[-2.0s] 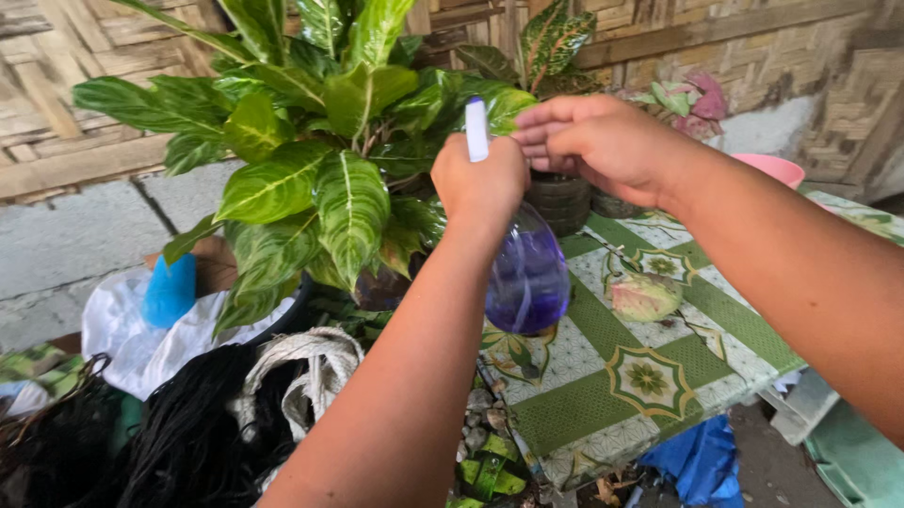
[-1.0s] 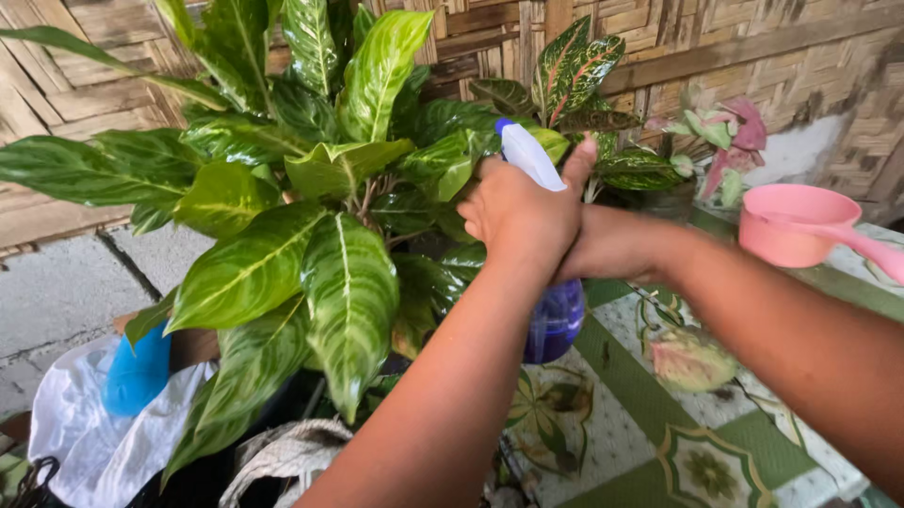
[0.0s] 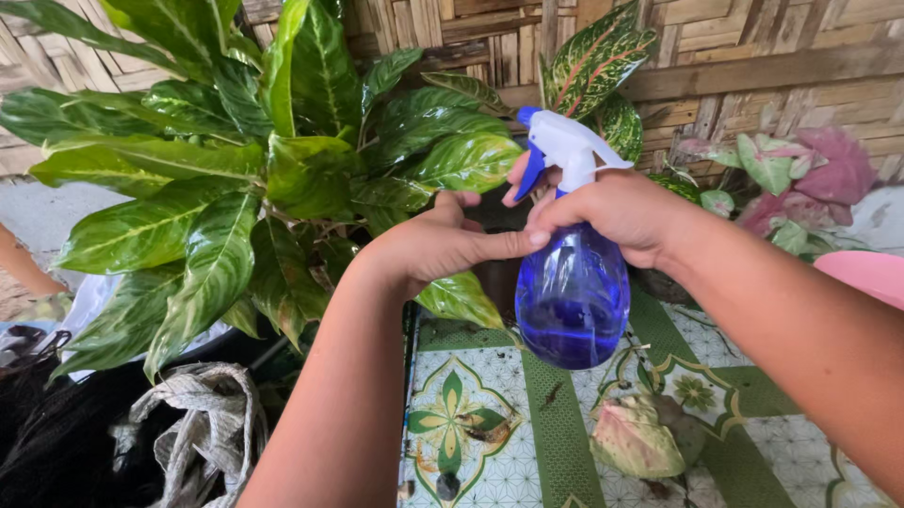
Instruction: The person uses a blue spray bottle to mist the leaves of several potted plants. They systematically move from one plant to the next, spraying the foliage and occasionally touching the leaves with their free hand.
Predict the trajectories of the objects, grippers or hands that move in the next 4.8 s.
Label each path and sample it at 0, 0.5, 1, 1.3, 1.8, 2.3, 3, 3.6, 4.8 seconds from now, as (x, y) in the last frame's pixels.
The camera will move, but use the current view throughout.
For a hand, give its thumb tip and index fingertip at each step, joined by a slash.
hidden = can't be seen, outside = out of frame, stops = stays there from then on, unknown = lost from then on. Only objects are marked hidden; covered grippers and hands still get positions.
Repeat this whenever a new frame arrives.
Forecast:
blue spray bottle: (572, 265) (622, 269) (632, 253) (656, 233) (681, 269) (694, 276) (702, 293) (718, 303) (711, 298)
left hand: (535, 243)/(464, 203) (539, 243)/(507, 230) (506, 214)/(489, 227) (536, 205)/(515, 221) (555, 212)/(540, 225) (571, 192)/(562, 216) (575, 208)/(567, 235) (589, 210)/(579, 235) (588, 202)/(582, 223)
right hand: (540, 225)/(517, 193) (575, 210)/(558, 205) (586, 195)/(571, 182) (610, 187)/(591, 173) (636, 221)/(615, 204) (654, 226)/(633, 211) (664, 235)/(647, 221) (688, 241)/(667, 221) (685, 232)/(666, 210)

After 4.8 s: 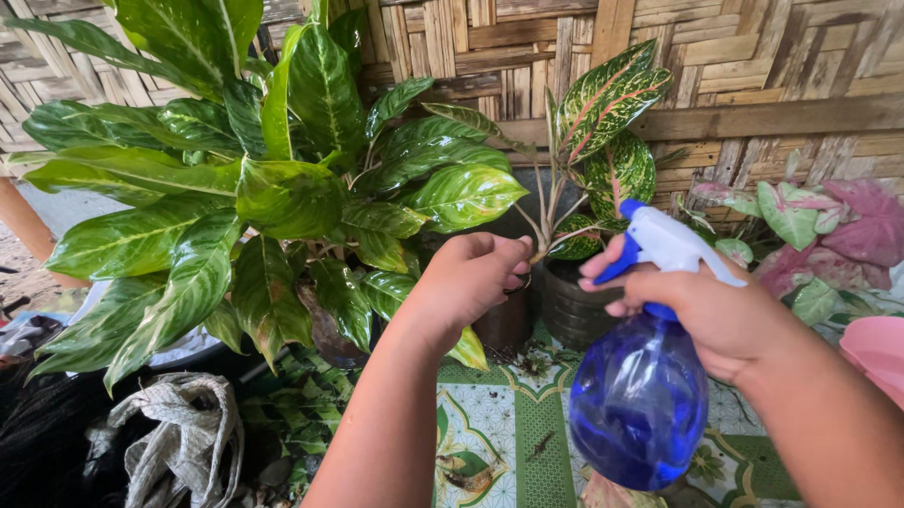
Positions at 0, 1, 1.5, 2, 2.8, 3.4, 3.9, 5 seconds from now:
blue spray bottle: (644, 370) (674, 378) (672, 397) (666, 419) (679, 417) (702, 406) (702, 416) (689, 415)
left hand: (528, 242)/(528, 262) (552, 252)/(551, 267) (547, 262)/(545, 280) (542, 256)/(539, 276) (547, 267)/(546, 283) (565, 276)/(561, 295) stops
right hand: (627, 290)/(611, 263) (652, 287)/(645, 271) (636, 310)/(627, 297) (615, 336)/(607, 325) (632, 342)/(613, 327) (665, 323)/(661, 306) (663, 334)/(656, 319) (651, 345)/(650, 329)

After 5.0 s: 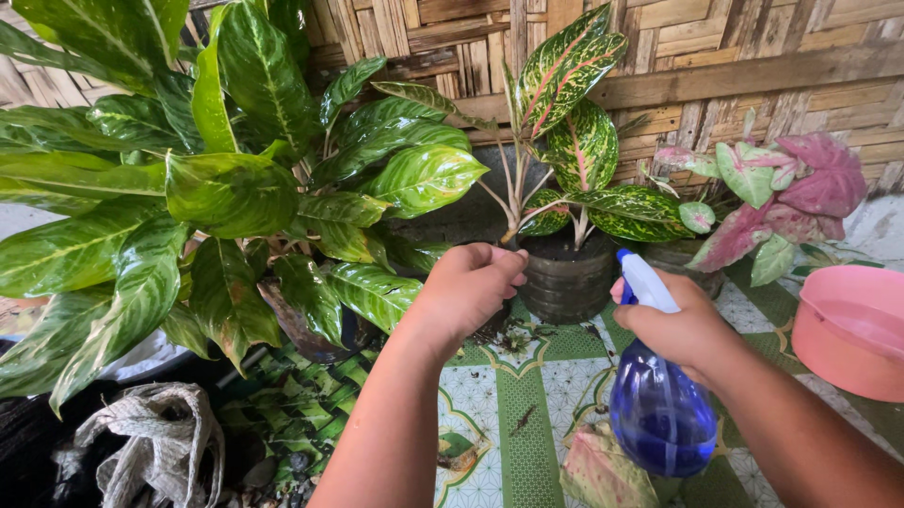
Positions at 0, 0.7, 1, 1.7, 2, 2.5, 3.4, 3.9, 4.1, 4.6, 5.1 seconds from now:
blue spray bottle: (660, 381) (662, 393) (662, 393) (663, 384) (670, 389) (674, 389) (668, 379) (668, 376) (684, 379) (737, 362) (762, 332)
left hand: (522, 256)/(521, 273) (520, 255)/(517, 275) (521, 258)/(521, 277) (524, 260)/(521, 280) (525, 259)/(524, 278) (526, 259)/(524, 279) (528, 260)/(525, 282) (532, 261)/(530, 279) (537, 263)/(535, 281) (584, 273)/(579, 293) (631, 260)/(623, 281)
right hand: (619, 315)/(618, 300) (618, 320)/(615, 313) (624, 315)/(621, 312) (618, 310)/(614, 298) (629, 301)/(623, 299) (630, 305)/(623, 301) (628, 306)/(621, 296) (629, 299)/(625, 290) (651, 294)/(647, 292) (711, 273)/(704, 270) (726, 247)/(728, 239)

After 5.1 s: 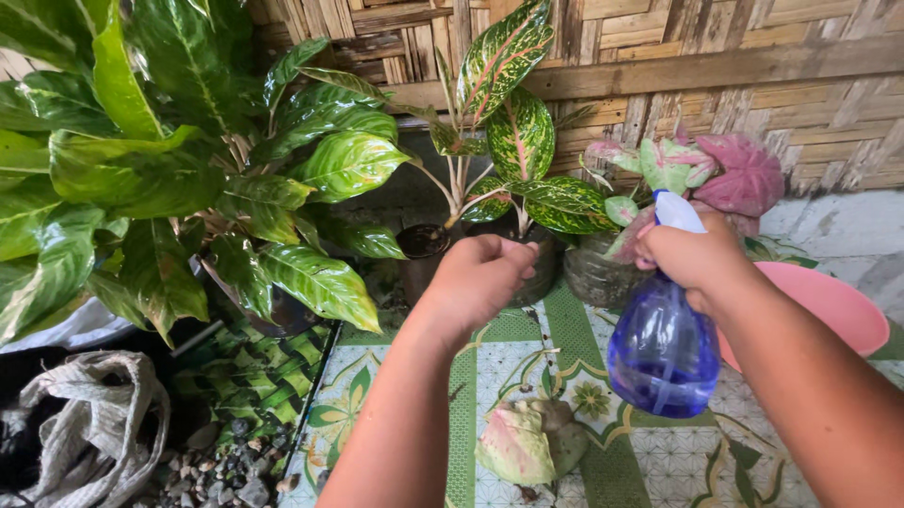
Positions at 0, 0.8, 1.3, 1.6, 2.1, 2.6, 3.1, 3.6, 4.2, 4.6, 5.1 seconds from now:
blue spray bottle: (664, 322) (628, 338) (626, 324) (624, 291) (594, 296) (556, 319) (513, 341) (563, 386) (566, 398) (528, 393) (501, 371)
left hand: (532, 248)/(530, 268) (490, 250)/(490, 267) (516, 238)/(516, 254) (518, 228)/(513, 249) (505, 224)/(501, 245) (460, 240)/(460, 261) (414, 258)/(420, 272) (451, 286)/(452, 299) (436, 307)/(437, 326) (384, 296)/(387, 317) (330, 283)/(335, 302)
right hand: (641, 240)/(642, 233) (599, 257)/(601, 251) (581, 244)/(578, 236) (584, 222)/(571, 211) (559, 232)/(544, 216) (520, 248)/(507, 231) (475, 268)/(459, 255) (505, 315)/(498, 304) (509, 323)/(505, 310) (482, 310)/(476, 308) (462, 289)/(462, 288)

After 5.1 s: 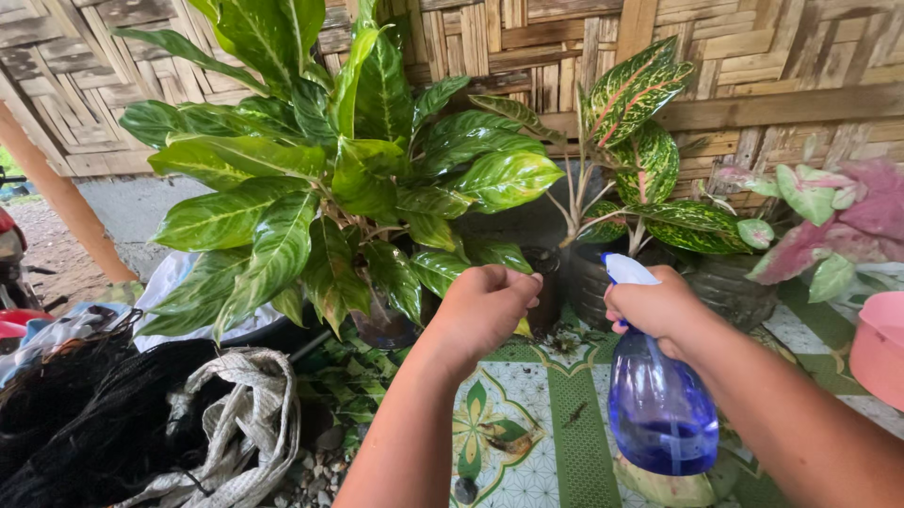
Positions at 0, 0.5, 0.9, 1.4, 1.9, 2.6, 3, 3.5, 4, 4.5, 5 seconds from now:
blue spray bottle: (658, 378) (646, 383) (621, 339) (573, 302) (560, 291) (564, 279) (583, 290) (606, 318) (635, 324) (680, 337) (708, 354)
left hand: (538, 280)/(531, 299) (521, 277)/(517, 295) (501, 262)/(503, 270) (468, 242)/(470, 249) (458, 237)/(462, 244) (456, 238)/(460, 247) (465, 243)/(469, 253) (497, 249)/(503, 258) (525, 248)/(528, 256) (556, 253)/(558, 259) (576, 263)/(577, 271)
right hand: (610, 299)/(608, 299) (600, 298)/(599, 300) (578, 279)/(564, 268) (536, 238)/(518, 223) (527, 230)/(507, 213) (535, 205)/(519, 187) (548, 228)/(527, 209) (568, 262)/(544, 246) (594, 264)/(576, 250) (629, 274)/(611, 261) (652, 281)/(649, 271)

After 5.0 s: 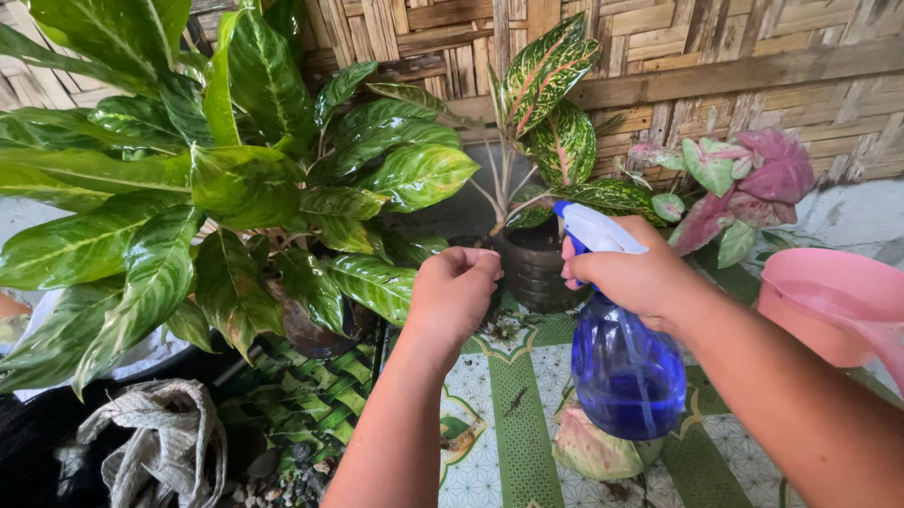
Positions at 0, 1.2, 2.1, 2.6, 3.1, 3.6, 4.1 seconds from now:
blue spray bottle: (624, 339) (578, 279) (593, 268) (577, 320) (585, 330) (589, 332) (619, 324)
left hand: (492, 256)/(496, 264) (586, 210)/(552, 191) (586, 191)/(557, 185) (579, 240)/(565, 225) (590, 249)/(588, 250) (594, 244)/(592, 257) (634, 243)/(631, 242)
right hand: (568, 269)/(566, 259) (588, 234)/(553, 279) (628, 234)/(570, 257) (638, 207)/(611, 232) (642, 213)/(631, 219) (667, 202)/(657, 201) (673, 210)/(661, 210)

